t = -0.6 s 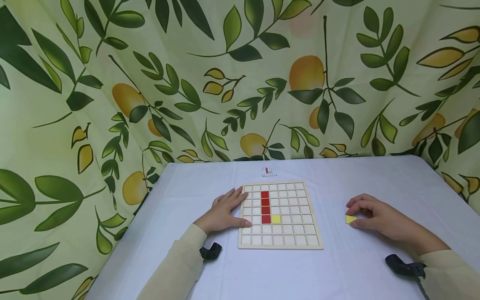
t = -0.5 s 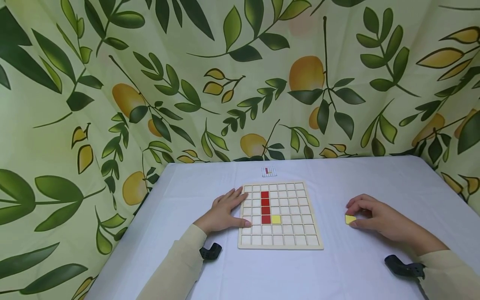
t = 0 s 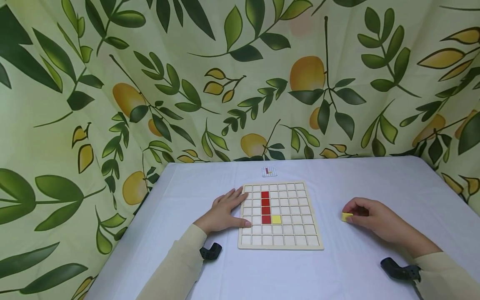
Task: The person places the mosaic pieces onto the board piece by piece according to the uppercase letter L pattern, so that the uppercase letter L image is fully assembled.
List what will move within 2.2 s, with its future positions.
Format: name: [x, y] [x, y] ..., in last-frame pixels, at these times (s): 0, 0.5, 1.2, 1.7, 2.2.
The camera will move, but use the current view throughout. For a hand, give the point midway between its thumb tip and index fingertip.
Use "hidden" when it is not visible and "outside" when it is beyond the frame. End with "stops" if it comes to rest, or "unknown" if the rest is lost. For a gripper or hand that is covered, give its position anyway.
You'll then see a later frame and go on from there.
yellow square mosaic tile: [347, 217] [337, 215] [307, 220] [288, 220] [286, 219]
right hand: [349, 219] [339, 215] [310, 220] [291, 219] [289, 219]

